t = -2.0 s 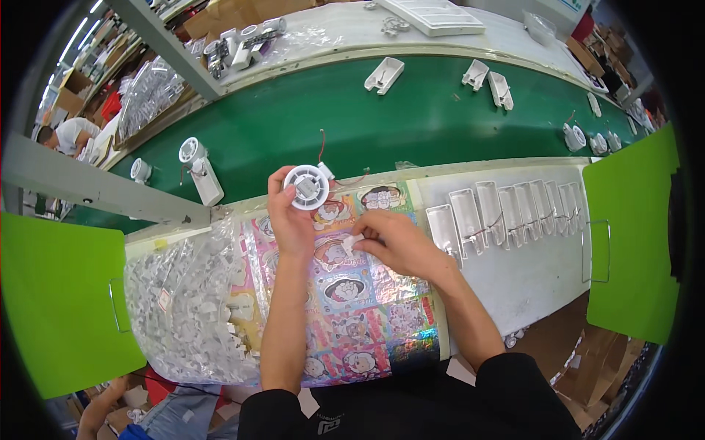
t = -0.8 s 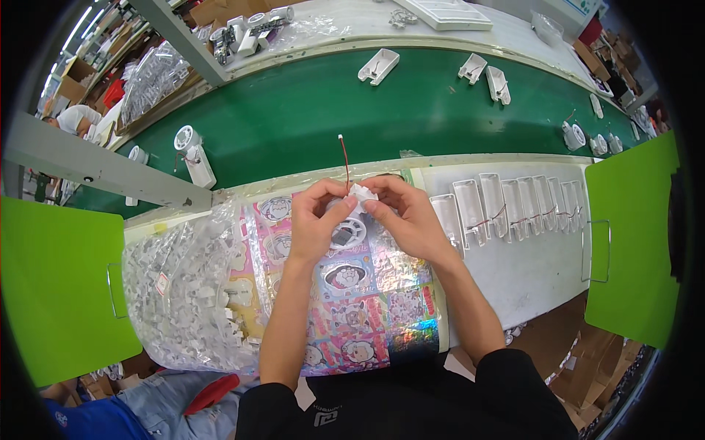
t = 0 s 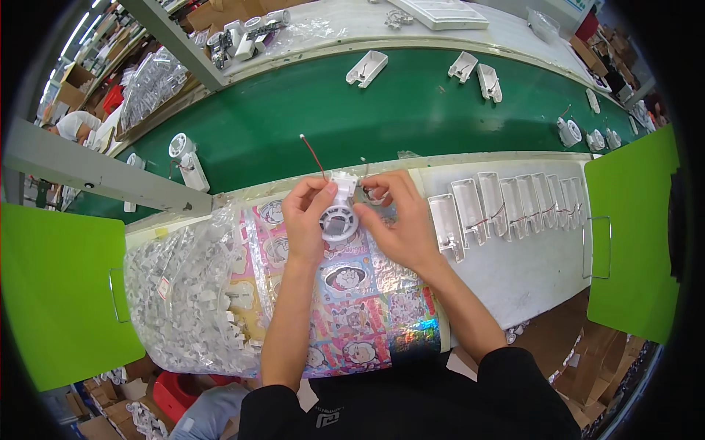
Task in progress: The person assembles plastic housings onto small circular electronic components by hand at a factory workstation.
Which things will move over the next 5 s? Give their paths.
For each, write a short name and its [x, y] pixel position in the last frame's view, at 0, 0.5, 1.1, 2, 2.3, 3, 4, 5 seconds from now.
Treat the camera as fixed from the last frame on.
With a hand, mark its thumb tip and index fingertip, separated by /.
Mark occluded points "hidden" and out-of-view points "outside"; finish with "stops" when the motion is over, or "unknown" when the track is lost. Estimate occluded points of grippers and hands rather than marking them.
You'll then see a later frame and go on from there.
round white fan head with wires: [338, 221] [364, 200] [364, 196] [394, 177] [406, 173] [392, 182] stops
small white hinge clip: [344, 183] [372, 172] [375, 169] [383, 156] [375, 174] [361, 192] stops
white plastic handle housing: [367, 68] [367, 68] [363, 76] [344, 231] [352, 192] [341, 195] stops
left hand: [335, 188]/[334, 187] [332, 149]/[327, 133] [356, 96]/[340, 71] [321, 232]/[324, 187] [347, 211]/[348, 171] [355, 211]/[349, 179] [359, 195]/[349, 177] [365, 204]/[361, 181]
right hand: [356, 210]/[367, 180] [342, 207]/[371, 170] [344, 197]/[374, 165] [379, 187]/[397, 149] [395, 189]/[404, 148] [400, 197]/[375, 156] stops

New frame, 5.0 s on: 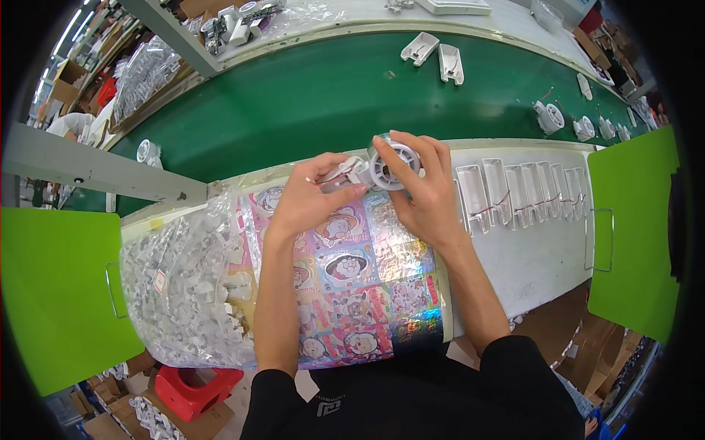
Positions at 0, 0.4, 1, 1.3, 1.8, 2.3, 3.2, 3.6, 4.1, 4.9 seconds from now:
round white fan head with wires: [393, 164] [390, 164] [387, 165] [385, 163] [380, 130] [388, 132] [302, 85] [289, 66] [262, 77] [262, 77]
small white hinge clip: [359, 173] [359, 173] [356, 175] [355, 176] [370, 165] [375, 164] [303, 111] [285, 105] [263, 99] [263, 99]
white plastic handle housing: [339, 175] [340, 176] [339, 180] [338, 182] [366, 193] [372, 189] [304, 140] [287, 131] [264, 121] [264, 121]
white plastic handle housing: [420, 47] [420, 47] [420, 47] [420, 47] [420, 47] [420, 47] [420, 47] [420, 47] [388, 55] [341, 206]
white plastic handle housing: [451, 63] [451, 63] [451, 63] [451, 63] [451, 63] [451, 63] [451, 63] [451, 63] [415, 68] [382, 237]
left hand: [364, 189]/[360, 165] [362, 186]/[359, 169] [361, 190]/[356, 171] [363, 191]/[361, 170] [378, 168]/[376, 150] [382, 170]/[377, 152] [299, 114]/[293, 108] [307, 67]/[295, 48] [394, 70]/[379, 63] [354, 228]/[338, 220]
right hand: [402, 180]/[373, 144] [401, 178]/[368, 144] [399, 178]/[363, 149] [395, 179]/[370, 143] [371, 185]/[411, 131] [376, 181]/[394, 141] [360, 199]/[360, 173] [348, 210]/[345, 195] [349, 212]/[344, 199] [317, 265]/[315, 259]

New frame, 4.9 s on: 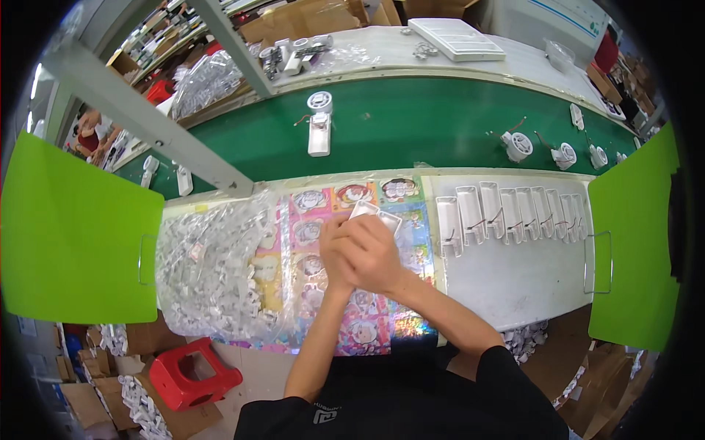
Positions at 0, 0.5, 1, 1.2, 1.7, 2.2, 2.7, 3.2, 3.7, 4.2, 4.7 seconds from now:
white plastic handle housing: [362, 211] [364, 218] [355, 237] [352, 244] [371, 244] [401, 219] [401, 212] stops
white plastic handle housing: [388, 222] [361, 255] [354, 262] [354, 262] [391, 252] [433, 221] stops
small white hinge clip: hidden hidden [329, 239] [411, 241] [460, 277] [473, 273] [467, 276] [469, 270] [480, 273] [392, 285] [397, 303]
small white hinge clip: hidden hidden [323, 251] [402, 255] [451, 280] [463, 277] [459, 282] [477, 281] [465, 271] stops
round white fan head with wires: [518, 146] [518, 146] [518, 146] [518, 146] [518, 146] [518, 146] [507, 147] [486, 140] [379, 277] [367, 307] [373, 325]
left hand: [371, 234]/[359, 225] [370, 221]/[361, 223] [344, 232]/[348, 224] [344, 248]/[349, 242] [390, 276]/[376, 244] [412, 257]/[401, 218] [504, 165]/[501, 141] [493, 152]/[484, 125] [379, 281]/[392, 259] [379, 313]/[371, 279] [386, 323]/[374, 293]
right hand: [337, 250]/[336, 243] [275, 239]/[267, 228] [334, 246]/[337, 236] [412, 249]/[415, 241] [460, 282]/[464, 275] [473, 280]/[478, 275] [469, 281]/[477, 272] [471, 279]/[473, 267] [478, 278]/[483, 267] [399, 292]/[401, 274] [397, 309]/[397, 293]

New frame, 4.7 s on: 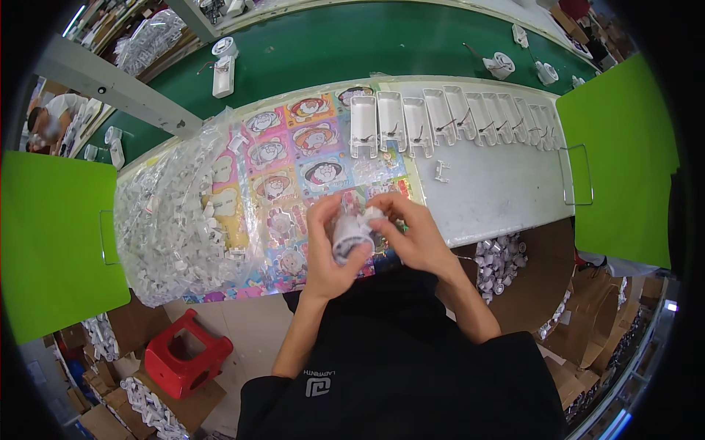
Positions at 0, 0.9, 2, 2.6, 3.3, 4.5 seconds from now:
white plastic handle housing: [363, 124] [363, 124] [350, 205] [349, 208] [279, 174] [317, 68]
small white hinge clip: [372, 216] [401, 226] [379, 205] [374, 200] [285, 145] [322, 51]
round white fan head with wires: [351, 239] [382, 251] [414, 208] [395, 203] [294, 113] [335, 32]
left hand: [365, 240]/[345, 206] [387, 226]/[387, 220] [343, 225]/[354, 187] [363, 222]/[358, 197] [287, 149]/[278, 137] [331, 46]/[326, 50]
right hand: [373, 222]/[371, 205] [406, 235]/[401, 217] [406, 231]/[393, 203] [402, 227]/[375, 211] [330, 181]/[324, 167] [289, 163]/[284, 157]

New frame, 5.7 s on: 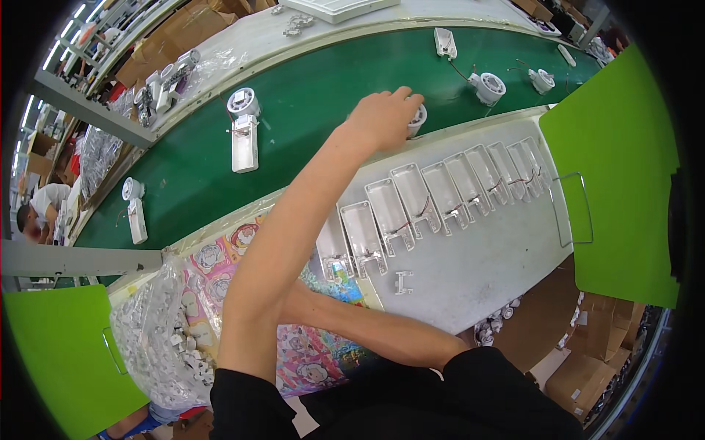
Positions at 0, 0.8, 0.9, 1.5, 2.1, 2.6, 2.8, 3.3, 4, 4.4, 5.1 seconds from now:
white plastic handle housing: [333, 244] [333, 244] [333, 244] [333, 244] [333, 244] [333, 244] [333, 244] [333, 244] [333, 244] [315, 234] [232, 233]
small white hinge clip: [403, 283] [403, 283] [403, 283] [375, 266] [336, 242] [249, 222] [253, 217] [253, 223] [260, 214] [339, 144] [282, 198]
round white fan head with wires: [414, 117] [242, 233] [239, 237] [241, 234] [217, 242] [212, 255] [214, 254] [236, 262] [246, 262] [330, 206] [270, 272]
left hand: [409, 131]/[423, 103] [268, 227]/[248, 218] [271, 228]/[254, 214] [267, 213]/[266, 207] [225, 211]/[231, 207] [226, 222]/[228, 220] [233, 223]/[230, 222] [248, 229]/[251, 217] [244, 227]/[257, 208] [313, 253]/[311, 238] [252, 235]/[225, 207]
right hand: [238, 306]/[231, 285] [250, 309]/[248, 303] [252, 312]/[252, 306] [353, 302]/[353, 290] [336, 246]/[343, 219] [251, 224]/[256, 207] [257, 223]/[262, 205] [259, 232]/[258, 212] [273, 210]/[268, 200] [357, 142]/[342, 134] [273, 276]/[287, 240]

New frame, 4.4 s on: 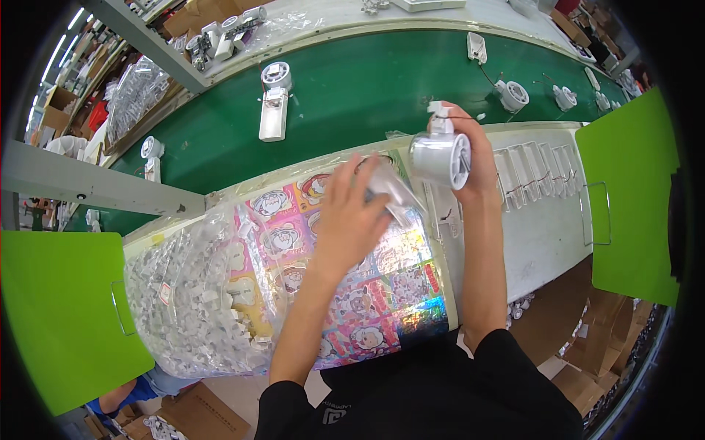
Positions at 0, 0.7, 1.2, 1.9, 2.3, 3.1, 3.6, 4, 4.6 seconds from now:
white plastic handle housing: [394, 192] [305, 182] [309, 189] [323, 199] [321, 198] [317, 206] [322, 206] [294, 195] [321, 108]
small white hinge clip: [439, 111] [381, 149] [339, 177] [342, 177] [339, 177] [333, 185] [338, 187] [294, 163] [320, 88]
round white fan head with wires: [441, 158] [368, 217] [373, 175] [358, 169] [356, 166] [350, 176] [356, 171] [296, 132] [322, 66]
left hand: [380, 215]/[382, 199] [316, 191]/[295, 157] [323, 203]/[306, 171] [345, 213]/[332, 174] [342, 195]/[337, 173] [334, 197]/[332, 173] [336, 197]/[334, 174] [299, 170]/[291, 157] [315, 100]/[294, 77]
right hand: [449, 114]/[434, 105] [348, 230]/[366, 195] [378, 191]/[356, 163] [360, 193]/[340, 179] [356, 188]/[336, 173] [355, 190]/[330, 171] [364, 187]/[333, 147] [360, 175]/[366, 175] [336, 175]/[350, 178]

